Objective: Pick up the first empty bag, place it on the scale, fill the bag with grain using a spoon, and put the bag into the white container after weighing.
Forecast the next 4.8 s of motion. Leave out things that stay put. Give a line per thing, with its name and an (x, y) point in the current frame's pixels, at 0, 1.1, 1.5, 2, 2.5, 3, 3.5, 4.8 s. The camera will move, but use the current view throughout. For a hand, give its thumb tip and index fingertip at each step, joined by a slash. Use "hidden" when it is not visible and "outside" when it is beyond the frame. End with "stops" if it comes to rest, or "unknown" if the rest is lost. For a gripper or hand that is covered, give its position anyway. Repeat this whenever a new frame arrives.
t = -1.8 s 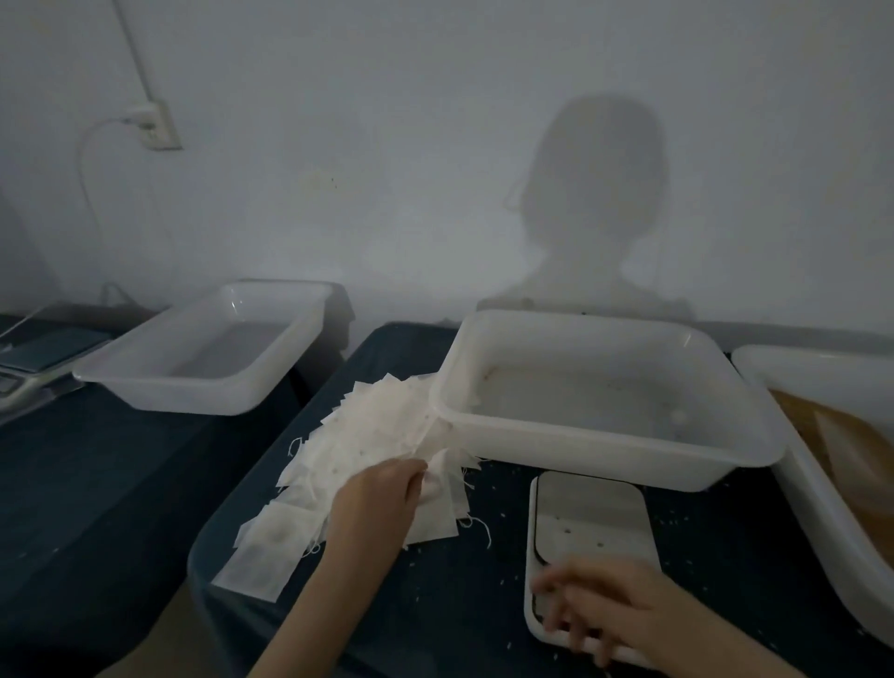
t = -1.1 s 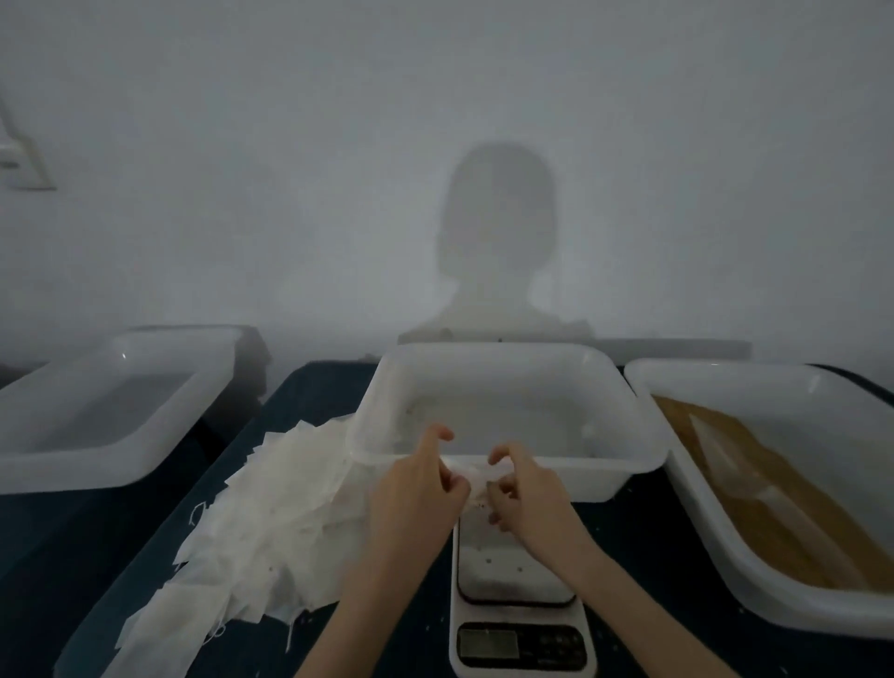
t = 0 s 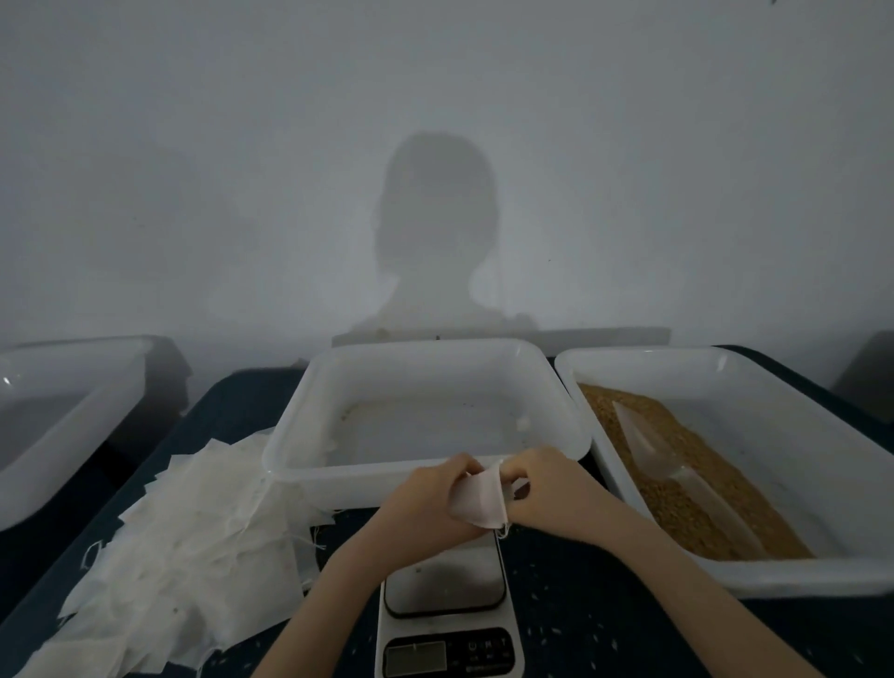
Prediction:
white drawstring filter bag: (479, 499) (536, 502) (538, 505) (532, 506) (531, 492) (508, 477) (507, 480) (507, 467)
clear plastic scoop: (675, 468) (701, 450) (755, 465) (723, 449) (692, 438) (624, 466) (599, 470) (583, 393)
left hand: (502, 526)/(487, 484) (549, 522)/(545, 507) (554, 524)/(547, 510) (547, 527)/(544, 512) (546, 516)/(539, 492) (533, 500)/(518, 466) (549, 504)/(527, 465) (551, 480)/(512, 466)
right hand: (481, 504)/(483, 509) (736, 476)/(723, 452) (816, 461)/(783, 466) (773, 480)/(744, 449) (725, 458)/(710, 435) (670, 471)/(637, 451) (628, 469)/(600, 446) (605, 360)/(538, 352)

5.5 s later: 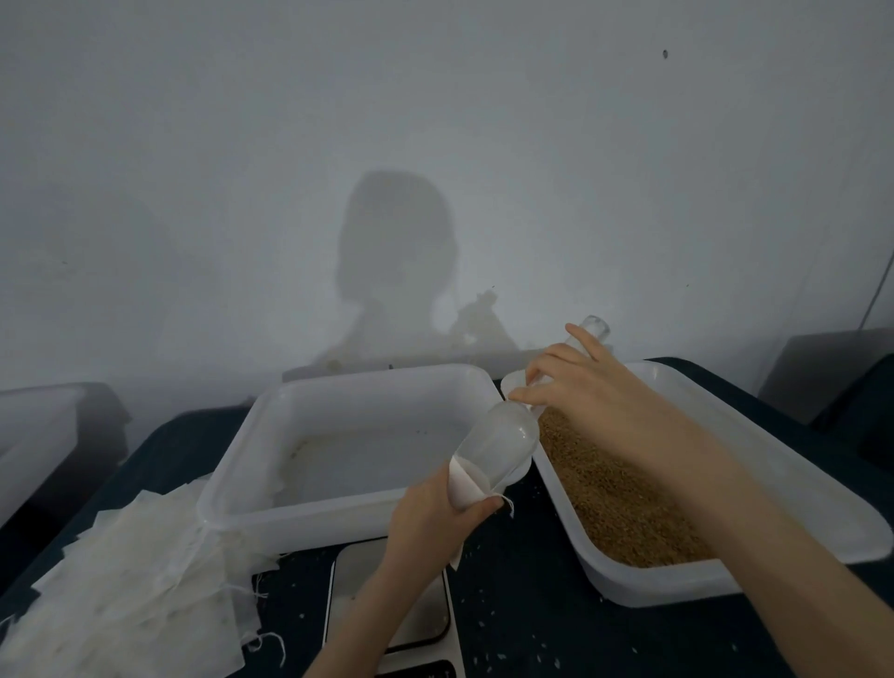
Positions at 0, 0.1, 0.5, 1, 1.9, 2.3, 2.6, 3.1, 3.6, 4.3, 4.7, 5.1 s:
white drawstring filter bag: (465, 491) (468, 490) (468, 492) (453, 517) (370, 577) (370, 577) (363, 581) (354, 582) (358, 575) (397, 532) (412, 523) (401, 532)
clear plastic scoop: (520, 417) (525, 423) (517, 420) (609, 457) (598, 489) stops
left hand: (505, 496)/(467, 474) (507, 499)/(469, 471) (508, 494)/(469, 474) (464, 503)/(473, 493) (320, 573)/(336, 558) (298, 588)/(310, 584) outside outside outside (299, 578)/(320, 577) (333, 594)/(352, 594) (301, 567)/(319, 568)
right hand: (568, 389)/(499, 385) (578, 399)/(507, 391) (569, 405)/(514, 396) (628, 474)/(628, 473) (455, 540)/(449, 558) (458, 552)/(446, 553) (362, 610)/(357, 558) (353, 578)/(352, 566) (359, 567)/(357, 564) (403, 503)/(395, 508) (415, 495)/(409, 500) (407, 501)/(399, 507)

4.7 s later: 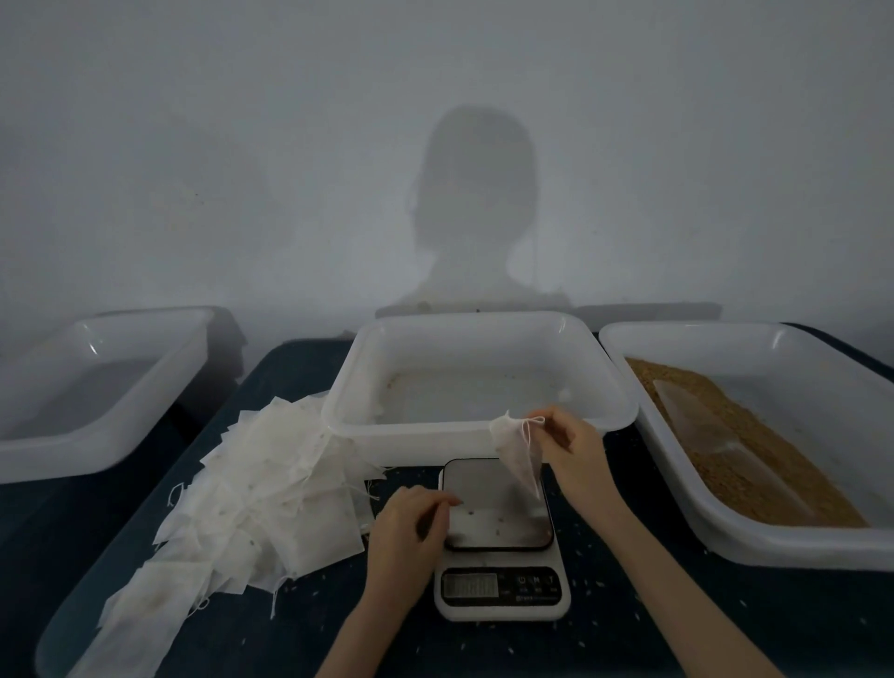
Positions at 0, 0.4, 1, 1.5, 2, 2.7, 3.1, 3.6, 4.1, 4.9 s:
white drawstring filter bag: (518, 452) (507, 459) (500, 464) (505, 463) (467, 493) (485, 489) (485, 489) (485, 489) (485, 489) (472, 368)
left hand: (444, 504)/(463, 505) (412, 477)/(431, 480) (397, 485)/(416, 487) (398, 487)/(417, 489) (399, 489)/(418, 490) (399, 490)/(418, 490) (413, 477)/(421, 468) (397, 480)/(413, 481) (422, 481)/(432, 477) (452, 341)/(453, 353)
right hand: (524, 426)/(521, 428) (515, 431)/(509, 434) (505, 434)/(501, 437) (507, 437)/(499, 430) (470, 493)/(453, 473) (580, 469)/(561, 464) (573, 473)/(556, 471) stops

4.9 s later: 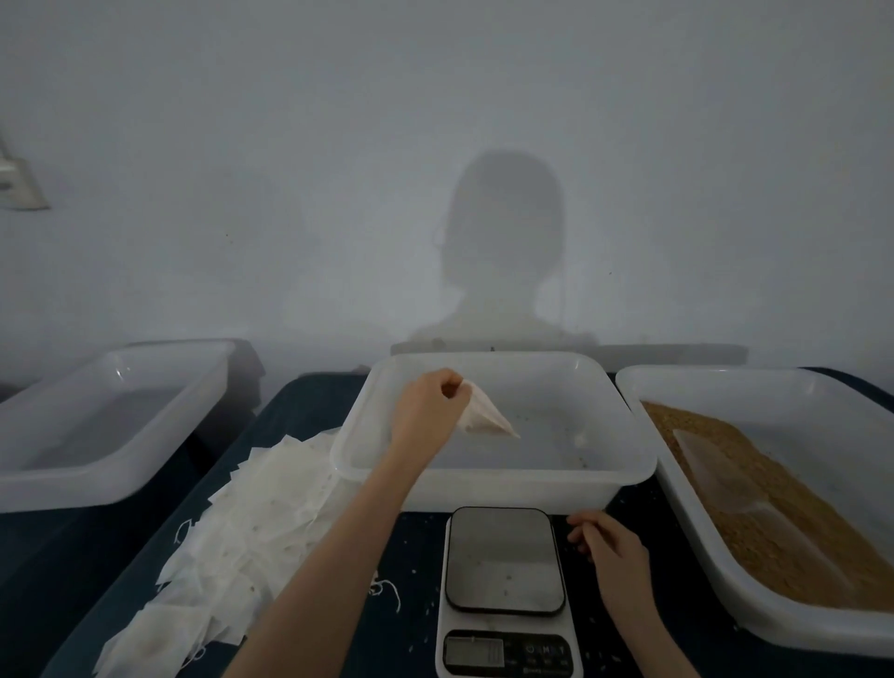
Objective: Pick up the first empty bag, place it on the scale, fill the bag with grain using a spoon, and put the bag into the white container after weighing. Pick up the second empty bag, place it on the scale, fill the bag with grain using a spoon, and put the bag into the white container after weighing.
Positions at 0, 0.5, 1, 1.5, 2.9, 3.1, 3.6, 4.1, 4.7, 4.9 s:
white drawstring filter bag: (482, 412) (443, 460) (455, 465) stops
white drawstring filter bag: hidden hidden (296, 477) (339, 460) (490, 462) (502, 462) (527, 496) (555, 482) (620, 489) (610, 487)
clear plastic scoop: (751, 502) (751, 502) (751, 502) (751, 502) (751, 502) (751, 502) (751, 502) (751, 502) (758, 495) (794, 484)
left hand: (463, 384)/(463, 397) (430, 434)/(431, 452) (312, 490)/(306, 507) (323, 466)/(337, 480) (506, 489)/(500, 501) (510, 488)/(504, 501) (536, 536)/(533, 444) (566, 505)/(567, 492) (630, 510)/(619, 492) (617, 507)/(608, 498)
right hand: (585, 528)/(568, 530) (585, 526)/(566, 529) (552, 508)/(532, 509) (414, 504)/(393, 506) (526, 466)/(504, 476) (530, 475)/(503, 478) (527, 499)/(514, 484) (589, 465)/(573, 475) (766, 529)/(776, 522) (835, 497)/(819, 486)

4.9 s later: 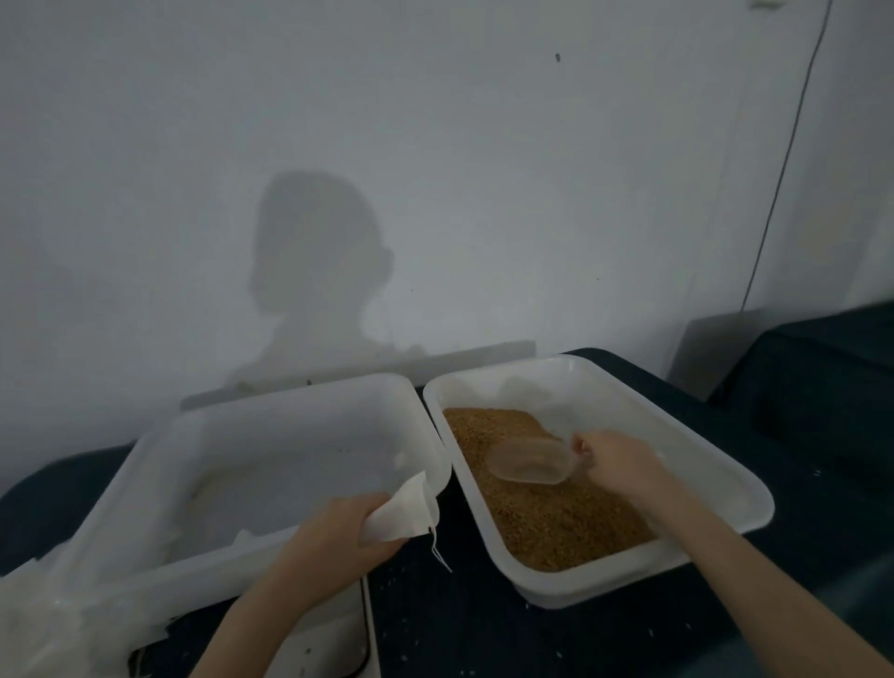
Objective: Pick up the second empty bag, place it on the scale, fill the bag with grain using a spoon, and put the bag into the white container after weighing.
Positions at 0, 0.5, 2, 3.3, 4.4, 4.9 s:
white drawstring filter bag: (401, 513) (402, 511) (371, 510) (367, 494) (371, 507) (344, 515)
clear plastic scoop: (555, 460) (551, 482) (450, 485) (379, 407) (373, 417) (458, 425)
left hand: (406, 534)/(402, 525) (407, 534)/(408, 519) (394, 535)/(380, 465) (396, 491)/(371, 474) (370, 481)/(373, 485) (337, 486)/(332, 508)
right hand: (583, 461)/(573, 455) (578, 483)/(558, 477) (484, 484)/(457, 470) (392, 368)/(359, 370) (435, 402)/(386, 410) (504, 432)/(480, 400)

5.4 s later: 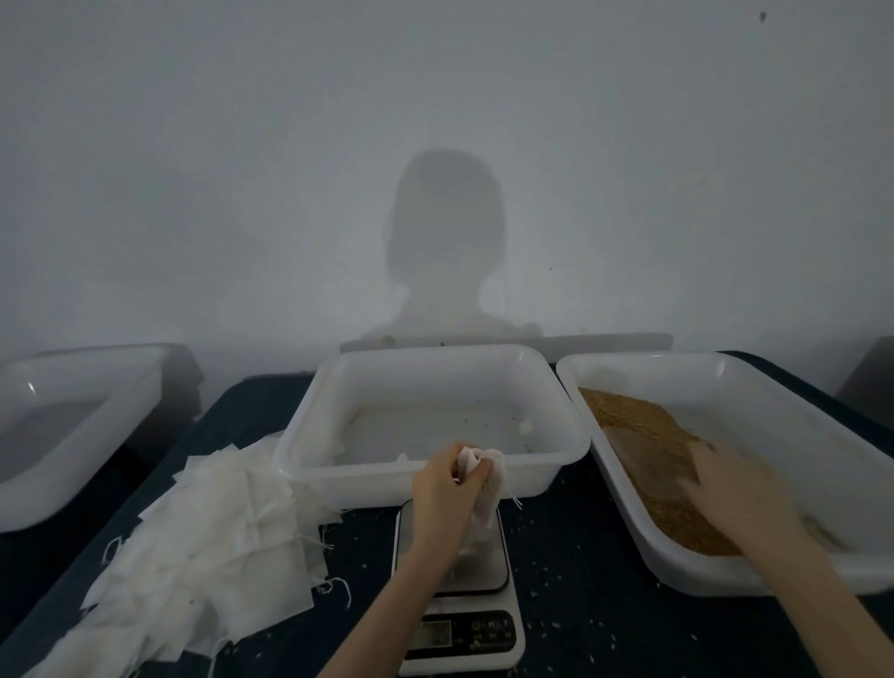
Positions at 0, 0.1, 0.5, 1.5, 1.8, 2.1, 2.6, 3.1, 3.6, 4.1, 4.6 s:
white drawstring filter bag: (483, 485) (483, 491) (457, 504) (450, 512) (452, 511) (455, 511) (455, 511) (450, 508) (435, 434) (452, 454) (399, 460)
left hand: (485, 457)/(483, 458) (483, 459)/(483, 462) (455, 470)/(450, 483) (421, 519)/(426, 501) (411, 529)/(408, 494) (355, 534)/(370, 525) (356, 538)/(372, 530) (356, 540)/(373, 533) (359, 538)/(376, 532) (361, 542)/(379, 535) (260, 542)/(266, 505)
right hand: (674, 471)/(684, 462) (601, 453)/(597, 440) (463, 480)/(461, 474) (477, 527)/(477, 491) (504, 524)/(498, 496) (554, 501)/(533, 493) (547, 504)/(526, 504) (460, 504)/(456, 477) (441, 396)/(437, 396) (457, 450)/(452, 450) (436, 423)/(431, 442)

